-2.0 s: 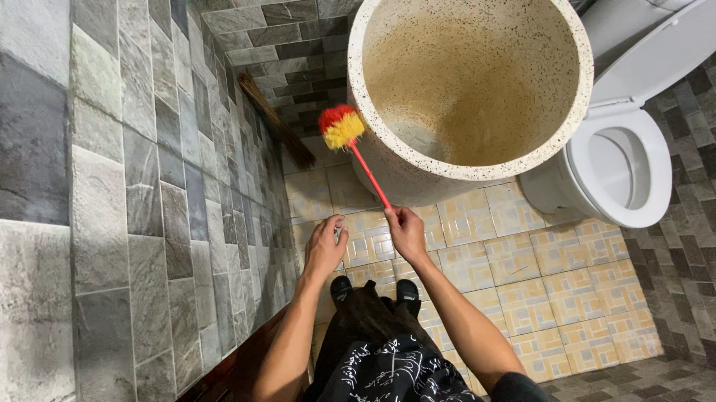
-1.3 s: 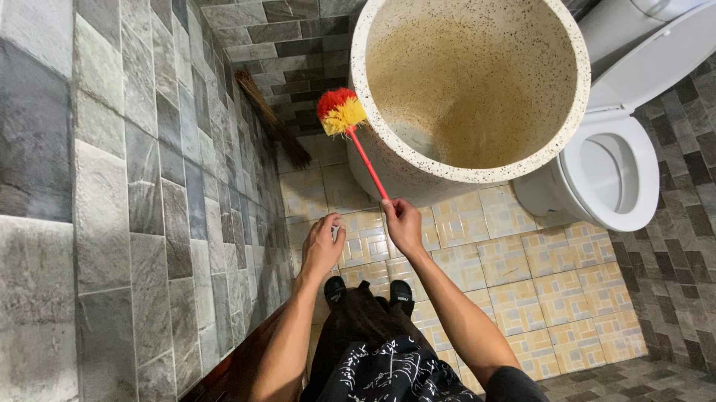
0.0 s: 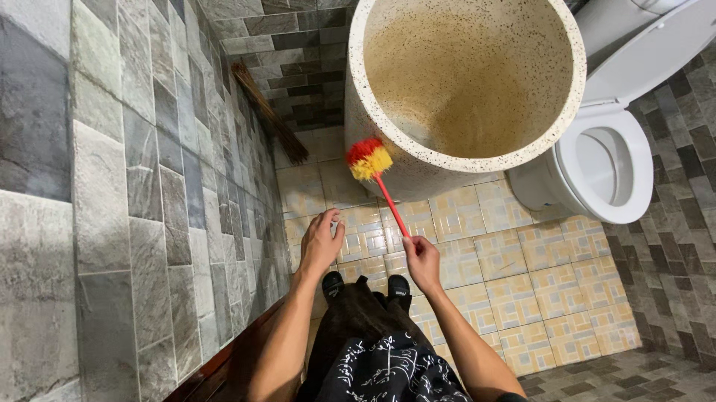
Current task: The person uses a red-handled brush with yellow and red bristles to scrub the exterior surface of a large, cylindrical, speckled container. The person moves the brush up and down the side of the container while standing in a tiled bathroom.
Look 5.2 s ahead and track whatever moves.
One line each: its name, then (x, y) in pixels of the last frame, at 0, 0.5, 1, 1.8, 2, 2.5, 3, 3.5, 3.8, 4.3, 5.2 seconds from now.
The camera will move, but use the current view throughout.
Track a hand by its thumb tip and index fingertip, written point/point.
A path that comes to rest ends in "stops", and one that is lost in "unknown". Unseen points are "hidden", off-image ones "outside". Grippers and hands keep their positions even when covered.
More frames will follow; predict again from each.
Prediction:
red-handled brush with yellow and red bristles: (384, 191) (357, 139) (376, 175) (369, 172) (359, 153) (383, 195) (361, 146) (378, 195) (354, 148) (377, 191) (375, 192)
right hand: (406, 239)/(405, 246) (384, 195)/(387, 205) (401, 225)/(402, 233) (392, 235)/(389, 232) (384, 215)/(379, 208) (412, 244)/(409, 243) (393, 206)/(388, 206) (410, 232)/(403, 241) (392, 192)/(385, 201) (418, 232)/(410, 237) (413, 235)/(405, 239)

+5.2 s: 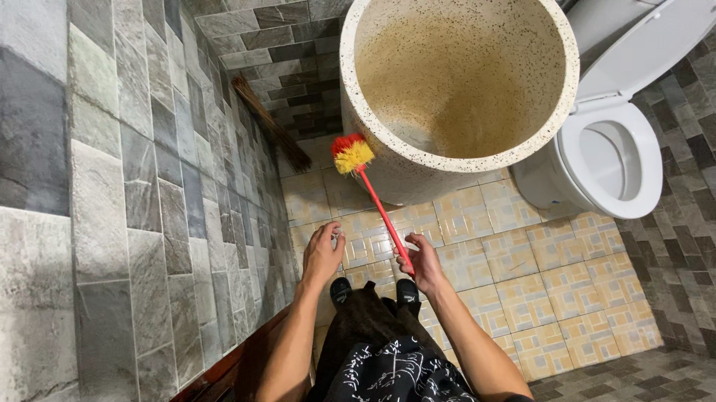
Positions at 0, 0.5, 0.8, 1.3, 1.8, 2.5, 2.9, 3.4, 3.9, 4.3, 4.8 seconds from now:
red-handled brush with yellow and red bristles: (373, 193) (350, 147) (372, 193) (349, 159) (373, 205) (358, 177) (364, 185) (366, 182) (357, 167) (365, 188) (353, 172)
right hand: (413, 233)/(405, 238) (390, 194)/(385, 199) (408, 236)/(403, 240) (388, 200)/(384, 206) (411, 246)/(405, 250) (399, 220)/(393, 222) (404, 223)/(398, 226) (408, 222)/(401, 226) (402, 207)/(396, 211) (414, 223)/(406, 229) (400, 208)/(392, 215)

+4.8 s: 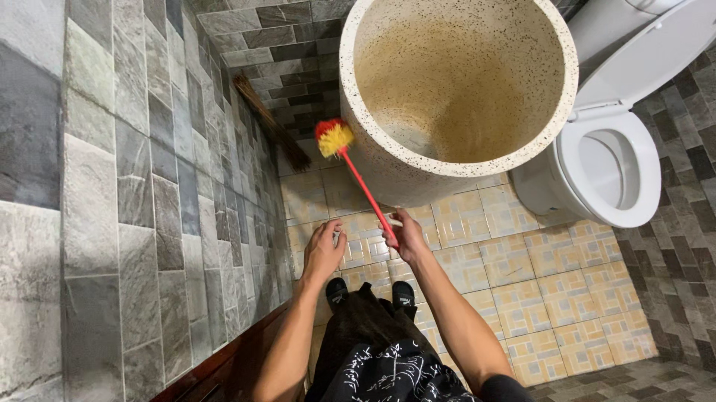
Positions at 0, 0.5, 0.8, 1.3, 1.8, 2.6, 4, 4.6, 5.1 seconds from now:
red-handled brush with yellow and red bristles: (354, 171) (371, 198) (362, 182) (367, 194) (357, 175) (360, 179) (368, 193) (363, 172) (378, 203)
right hand: (399, 209)/(391, 216) (396, 235)/(397, 250) (387, 219)/(386, 232) (392, 234)/(393, 246) (385, 209)/(376, 220) (393, 215)/(384, 228) (404, 231)/(399, 240) (401, 210)/(394, 218) (414, 235)/(411, 244)

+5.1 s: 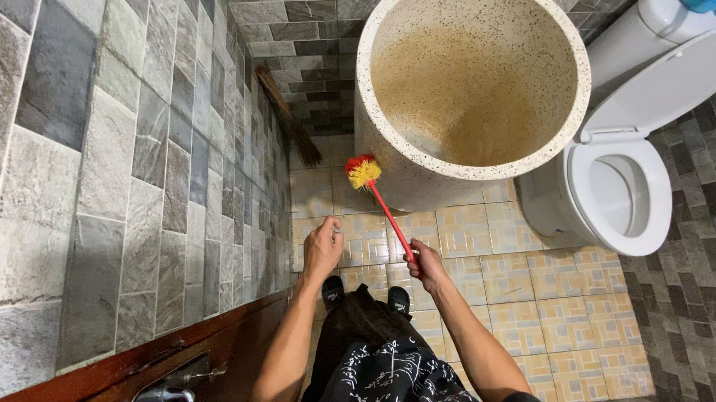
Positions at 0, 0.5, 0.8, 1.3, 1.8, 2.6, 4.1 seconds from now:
red-handled brush with yellow and red bristles: (381, 203) (365, 168) (383, 207) (367, 171) (387, 210) (381, 196) (370, 173)
left hand: (335, 232)/(336, 225) (349, 231)/(346, 220) (350, 230)/(347, 220) (350, 231)/(347, 223) (351, 232)/(349, 224) (351, 233)/(349, 226) (355, 238)/(353, 232)
right hand: (413, 240)/(409, 248) (397, 209)/(391, 217) (413, 245)/(408, 252) (397, 209)/(393, 216) (420, 244)/(414, 249) (417, 234)/(412, 240) (409, 210)/(405, 218)

